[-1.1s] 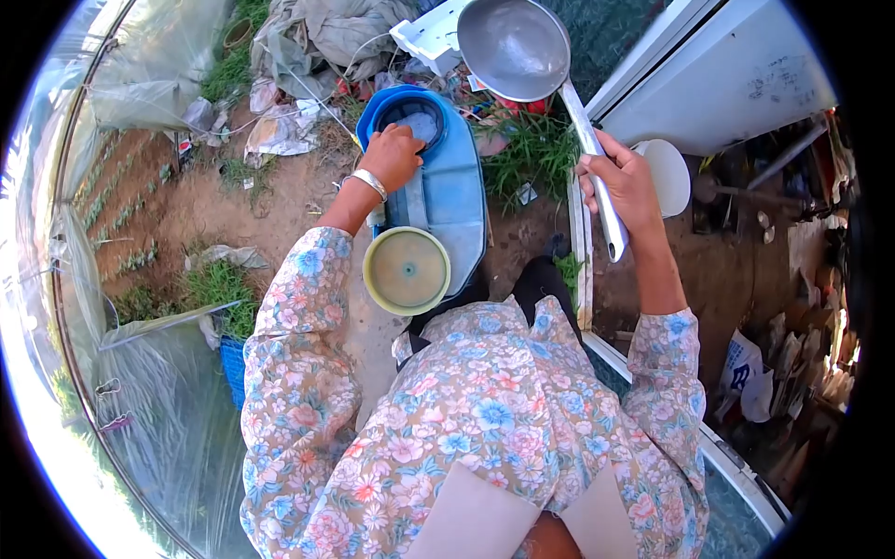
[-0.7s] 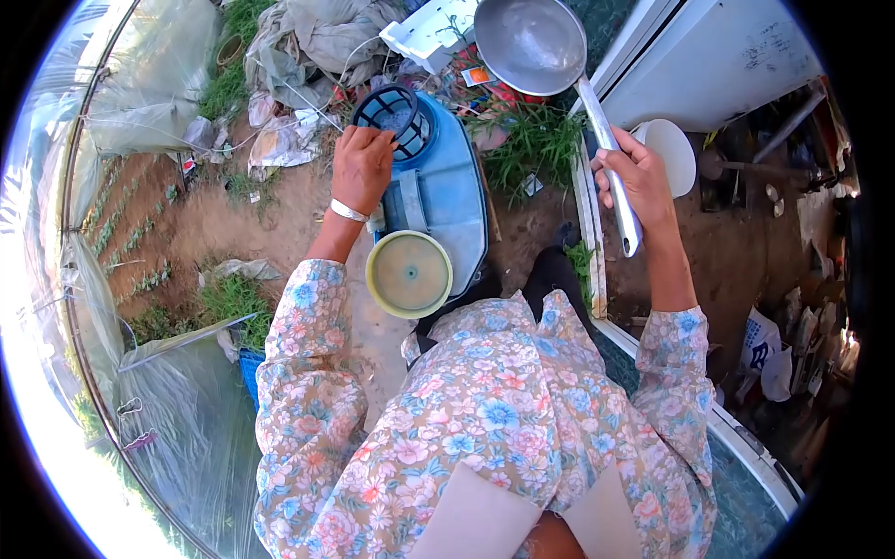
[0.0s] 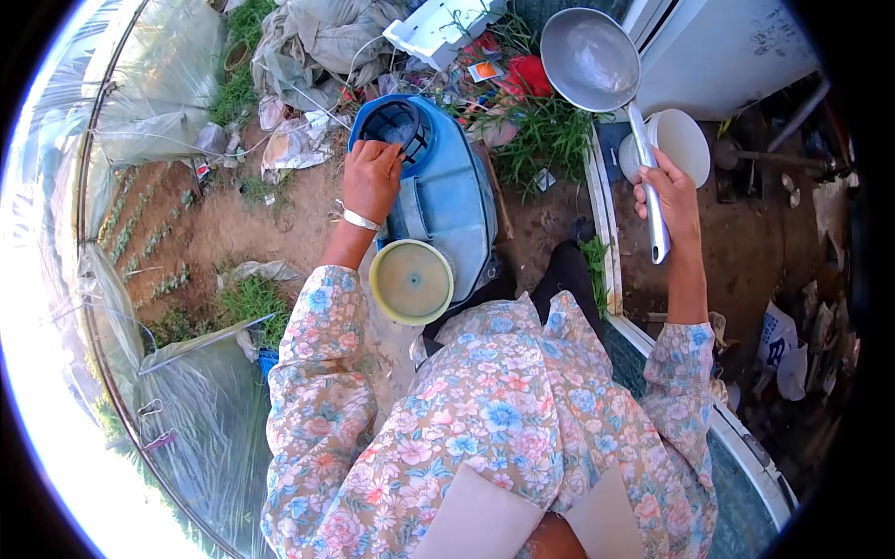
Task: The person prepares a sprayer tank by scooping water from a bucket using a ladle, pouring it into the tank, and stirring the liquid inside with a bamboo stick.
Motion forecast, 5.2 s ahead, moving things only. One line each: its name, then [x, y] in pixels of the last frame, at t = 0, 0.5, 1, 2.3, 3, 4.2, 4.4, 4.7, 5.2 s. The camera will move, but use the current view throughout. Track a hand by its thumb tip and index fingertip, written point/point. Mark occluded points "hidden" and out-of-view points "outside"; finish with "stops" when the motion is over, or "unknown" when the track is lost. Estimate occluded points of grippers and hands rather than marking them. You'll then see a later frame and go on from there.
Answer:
metal ladle with long handle: [604, 84] [683, 126] [721, 150] [652, 143] [707, 138] [387, 77] [380, 78] [378, 86] [427, 85]
left hand: [400, 157]/[399, 147] [414, 159]/[413, 153] [421, 152]/[413, 148] [413, 162]/[397, 166] [434, 154]/[429, 149] [385, 115]/[392, 106] [385, 110]/[390, 105] [386, 113]/[388, 108] [390, 112]/[395, 103]
right hand: [645, 169]/[639, 146] [702, 189]/[698, 177] [721, 181]/[717, 179] [656, 154]/[656, 156] [738, 180]/[729, 179] [480, 121]/[470, 116] [473, 129]/[462, 110] [474, 152]/[461, 118] [525, 183]/[518, 142]

